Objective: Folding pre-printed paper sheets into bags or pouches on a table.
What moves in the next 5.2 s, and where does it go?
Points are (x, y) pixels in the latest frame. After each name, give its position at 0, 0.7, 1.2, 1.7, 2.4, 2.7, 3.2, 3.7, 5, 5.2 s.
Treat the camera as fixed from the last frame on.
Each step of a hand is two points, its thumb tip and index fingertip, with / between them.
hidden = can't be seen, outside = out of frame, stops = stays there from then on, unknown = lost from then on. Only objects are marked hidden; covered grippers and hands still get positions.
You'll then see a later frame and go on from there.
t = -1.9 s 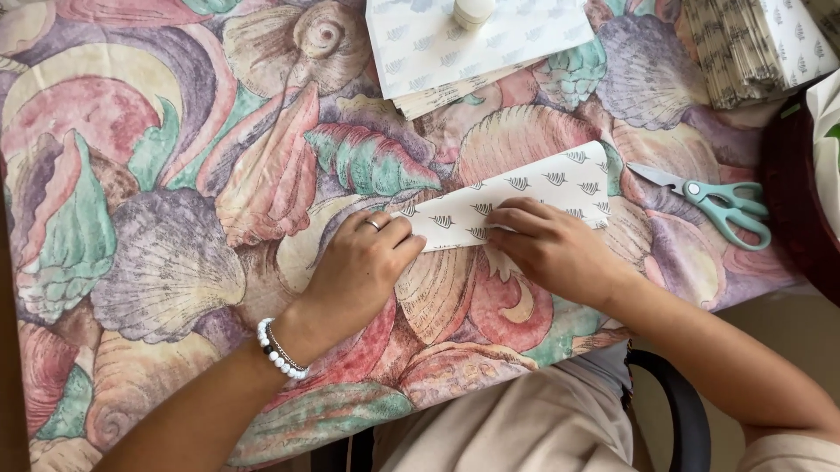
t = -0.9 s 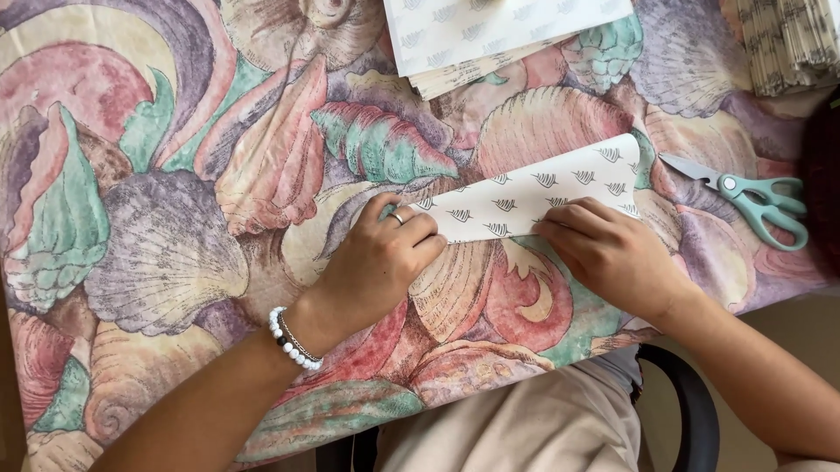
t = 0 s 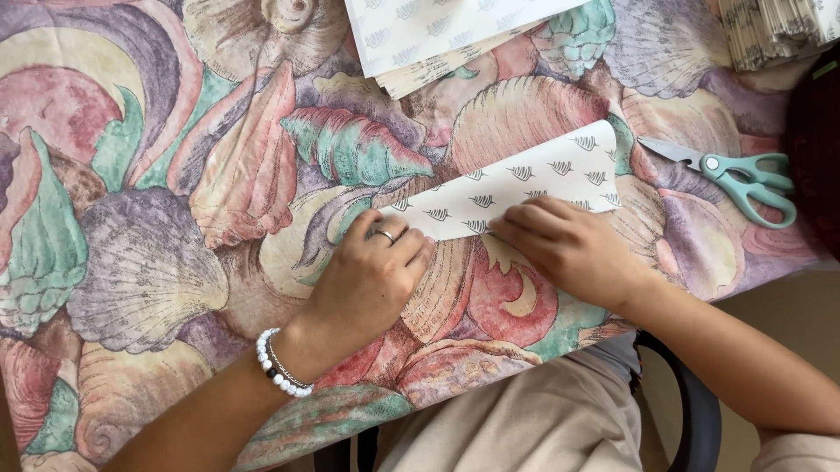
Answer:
left hand: (421, 254)/(426, 254) (420, 247)/(429, 243) (418, 247)/(426, 245) (404, 240)/(417, 251) (411, 241)/(418, 252) (409, 244)/(417, 250) (383, 245)/(440, 238) (398, 250)/(439, 235) (410, 249)/(436, 231) (378, 264)/(455, 239)
right hand: (509, 233)/(500, 235) (556, 226)/(547, 223) (552, 226)/(548, 223) (497, 240)/(486, 242) (563, 221)/(550, 222) (566, 223)/(552, 221) (536, 228)/(524, 220) (570, 225)/(553, 214) (565, 143)/(568, 143) (584, 129)/(589, 124)

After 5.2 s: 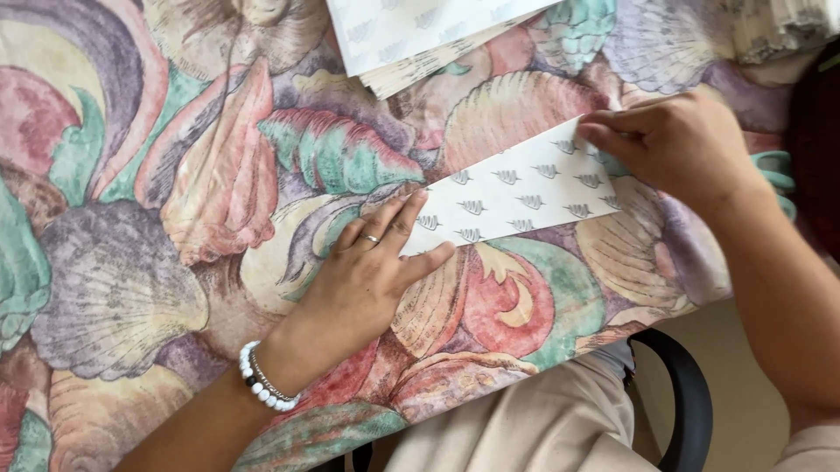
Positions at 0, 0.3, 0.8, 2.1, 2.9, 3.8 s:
left hand: (371, 275)/(452, 248) (377, 272)/(451, 249) (391, 266)/(424, 253) (386, 260)/(428, 249) (391, 253)/(416, 245) (377, 266)/(420, 241)
right hand: (584, 128)/(589, 122) (549, 229)/(529, 228) (576, 235)/(566, 218) (584, 119)/(644, 175) (576, 232)/(575, 228) (537, 145)/(534, 111)

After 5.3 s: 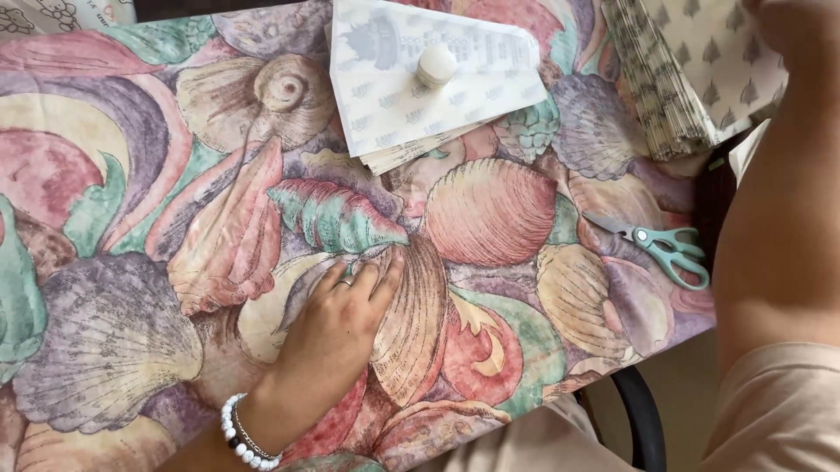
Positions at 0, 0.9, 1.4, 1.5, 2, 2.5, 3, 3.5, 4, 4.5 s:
white printed paper sheets with logo: (430, 76) (430, 76) (438, 55) (437, 59) (436, 59) (437, 53) (445, 45) (443, 44) (397, 134) (330, 170)
left hand: (343, 306)/(399, 265) (327, 93)/(326, 63) (378, 141)/(380, 130) (368, 134)/(377, 139) (385, 131)/(367, 108) (384, 141)/(385, 134) (388, 129)/(388, 151) (381, 70)/(334, 54) (347, 120)/(347, 112) (258, 171)/(263, 168)
right hand: (730, 26)/(713, 23) (415, 132)/(403, 133) (427, 112)/(418, 125) (423, 128)/(404, 133) (409, 120)/(408, 116) (411, 123)/(406, 118) (421, 107)/(419, 102) (425, 103)/(422, 65) (397, 125)/(395, 96) (452, 53)/(446, 15)

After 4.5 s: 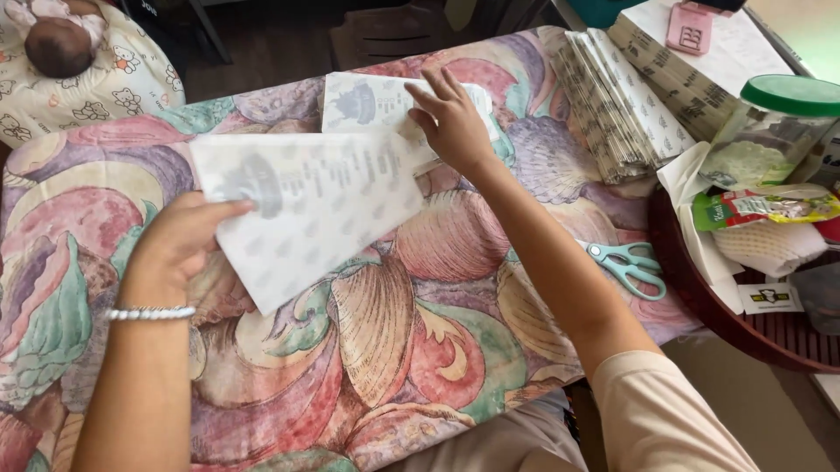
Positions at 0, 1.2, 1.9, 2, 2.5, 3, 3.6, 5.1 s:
white printed paper sheets with logo: (310, 205) (355, 218) (355, 216) (362, 216) (363, 215) (365, 201) stops
left hand: (253, 206)/(258, 205) (282, 245)/(279, 225) (306, 225)/(287, 203) (302, 229)/(291, 202) (290, 225)/(282, 201) (281, 226)/(279, 211) (275, 235)/(277, 233) (279, 227)/(280, 223)
right hand: (413, 111)/(406, 84) (448, 190)/(443, 170) (448, 217)/(478, 134) (454, 216)/(477, 142) (452, 223)/(480, 137) (436, 217)/(455, 150) (454, 213)/(458, 158) (450, 184)/(481, 122)

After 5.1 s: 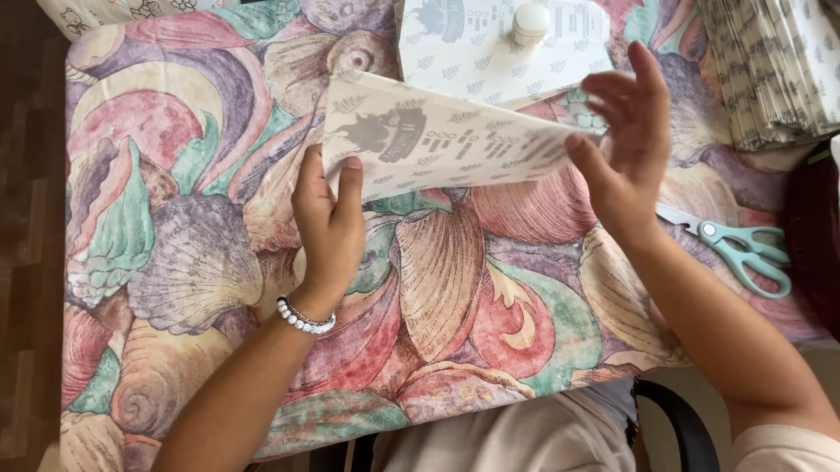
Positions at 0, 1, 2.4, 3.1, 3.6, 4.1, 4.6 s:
white printed paper sheets with logo: (446, 142) (443, 154) (475, 271) stops
left hand: (355, 160)/(356, 156) (364, 164)/(366, 166) (385, 218)/(392, 210) (375, 211)/(380, 221) (375, 209)/(376, 227) (377, 205)/(370, 228) (380, 213)/(380, 222)
right hand: (565, 131)/(631, 49) (469, 89)/(470, 93) (444, 204)/(448, 204) (453, 209)/(449, 209) (459, 208)/(450, 207) stops

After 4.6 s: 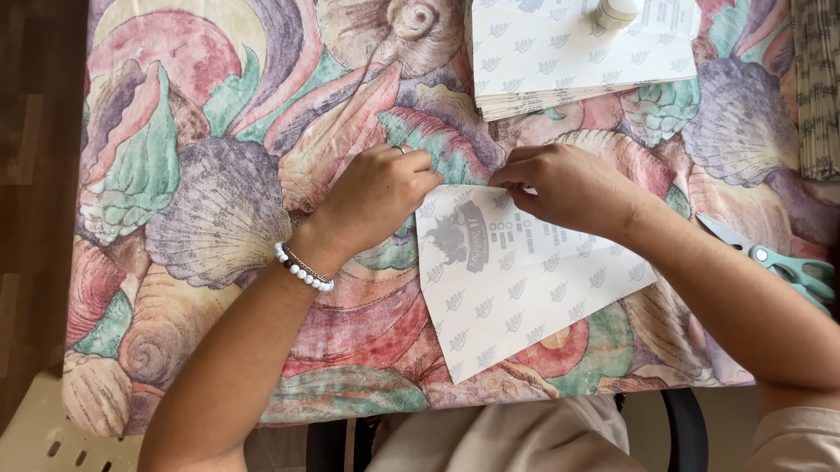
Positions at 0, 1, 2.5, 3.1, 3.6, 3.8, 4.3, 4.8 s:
white printed paper sheets with logo: (520, 265) (521, 266) (576, 182) (572, 180) (572, 185) (579, 188) (581, 189) (588, 188)
left hand: (422, 185)/(421, 195) (434, 194)/(437, 184) (509, 171)/(509, 157) (490, 170)/(485, 165) (488, 172)/(483, 174) (487, 173)/(484, 175) (488, 167)/(482, 172) (501, 171)/(497, 170)
right hand: (511, 188)/(500, 186) (511, 188)/(496, 181) (651, 187)/(710, 118) (638, 196)/(698, 126) (656, 183)/(725, 119) (678, 145)/(698, 128) (671, 143)/(669, 143) (672, 139)/(669, 139)

